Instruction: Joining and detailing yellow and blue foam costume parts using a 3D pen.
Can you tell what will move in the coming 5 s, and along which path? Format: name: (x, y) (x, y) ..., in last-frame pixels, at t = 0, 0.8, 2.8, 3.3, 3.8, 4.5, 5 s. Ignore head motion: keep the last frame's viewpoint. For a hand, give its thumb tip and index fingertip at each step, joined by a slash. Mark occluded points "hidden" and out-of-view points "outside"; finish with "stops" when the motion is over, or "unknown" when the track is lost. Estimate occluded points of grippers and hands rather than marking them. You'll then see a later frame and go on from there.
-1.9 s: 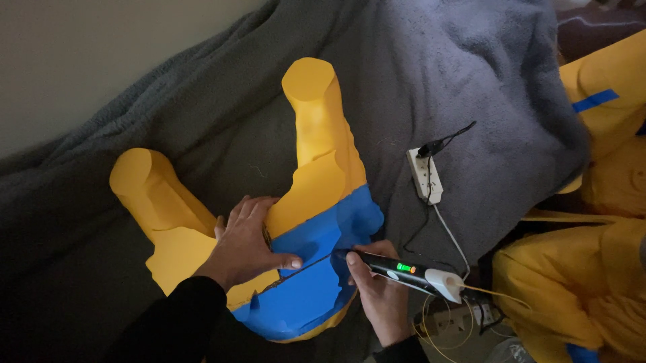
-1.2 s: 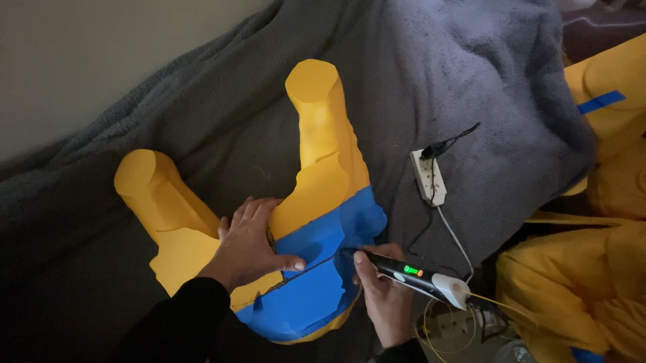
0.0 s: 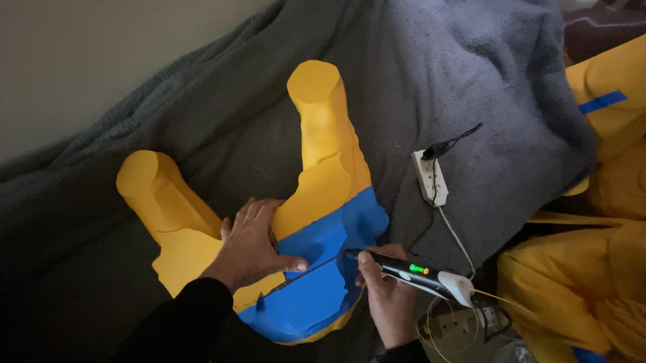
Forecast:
black and white 3D pen: (412, 272) (424, 261) hidden hidden (460, 295) (417, 302) (385, 303)
yellow and blue foam legs piece: (282, 244) (282, 243) (289, 237) (264, 236) (264, 248) (271, 260) (271, 260)
left hand: (308, 272)/(280, 201) (310, 272)/(281, 201) (298, 266)/(281, 194) (285, 273)/(245, 199) (283, 292)/(241, 217) (281, 310)/(242, 237) (279, 315)/(243, 240)
right hand: (360, 256)/(365, 255) (379, 240)/(379, 246) unknown

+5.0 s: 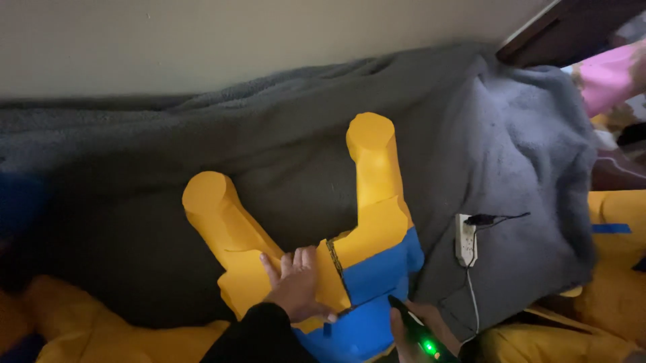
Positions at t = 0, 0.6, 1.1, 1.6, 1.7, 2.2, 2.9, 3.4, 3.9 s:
black and white 3D pen: (426, 341) (423, 334) (414, 335) (401, 341) (397, 344) (389, 345) (399, 341) (425, 334) (427, 334)
left hand: (334, 324)/(310, 247) (330, 322)/(305, 247) (333, 322)/(305, 244) (334, 321)/(305, 243) (334, 322)/(305, 243) (334, 324)/(304, 242) (345, 307)/(304, 244) stops
right hand: (396, 311)/(406, 308) (397, 304)/(408, 300) (390, 310)/(399, 305) (376, 311)/(386, 301) (368, 311)/(379, 300) (363, 325)/(379, 312) (372, 320)/(382, 313) (397, 306)/(407, 301) (401, 303)/(413, 300)

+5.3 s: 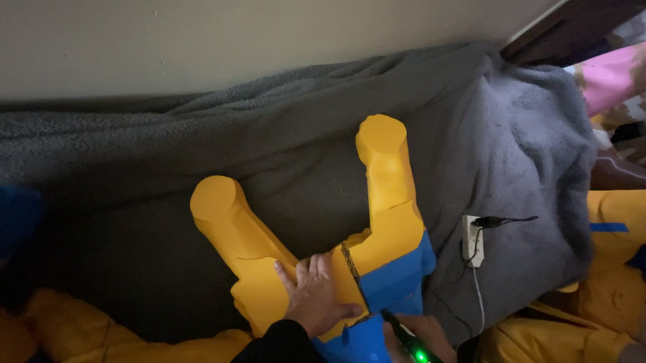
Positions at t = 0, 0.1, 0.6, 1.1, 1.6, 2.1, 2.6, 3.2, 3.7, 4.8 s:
black and white 3D pen: (415, 347) (418, 347) (406, 348) (415, 346) (439, 336) (451, 332) (426, 338) (399, 344) (396, 341) (392, 340)
left hand: (363, 314)/(321, 255) (364, 314)/(321, 254) (363, 314)/(323, 251) (368, 319)/(322, 252) (368, 320)/(321, 251) (371, 323)/(322, 251) (368, 322)/(321, 255) (360, 333)/(322, 252) (354, 336)/(322, 254) (354, 332)/(323, 253)
right hand: (388, 329)/(392, 331) (391, 330)/(396, 335) (380, 333)/(392, 321) (386, 325)/(391, 322) (409, 314)/(417, 308) (415, 305)/(421, 311) (406, 315)/(413, 311) (393, 333)/(389, 321) (383, 334)/(385, 321) (368, 331)/(377, 318)

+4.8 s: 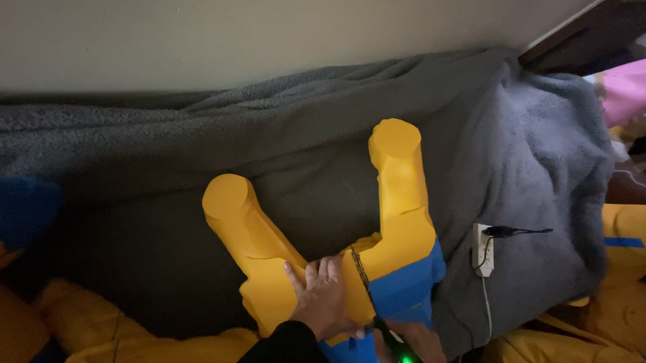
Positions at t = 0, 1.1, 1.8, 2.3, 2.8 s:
black and white 3D pen: (398, 348) (393, 338) (392, 336) (386, 328) hidden
right hand: (374, 337)/(383, 325) (375, 318)/(382, 305) (378, 317)/(385, 298) (379, 308)/(381, 293) unknown

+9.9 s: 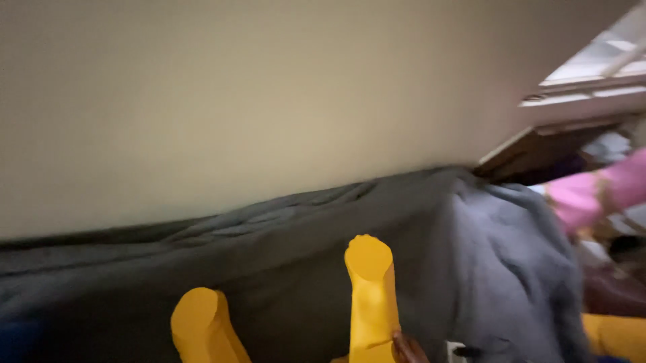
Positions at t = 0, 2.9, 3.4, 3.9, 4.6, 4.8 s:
yellow and blue foam legs piece: (370, 323) hidden hidden outside outside outside
right hand: (400, 337)/(399, 324) outside outside outside outside outside

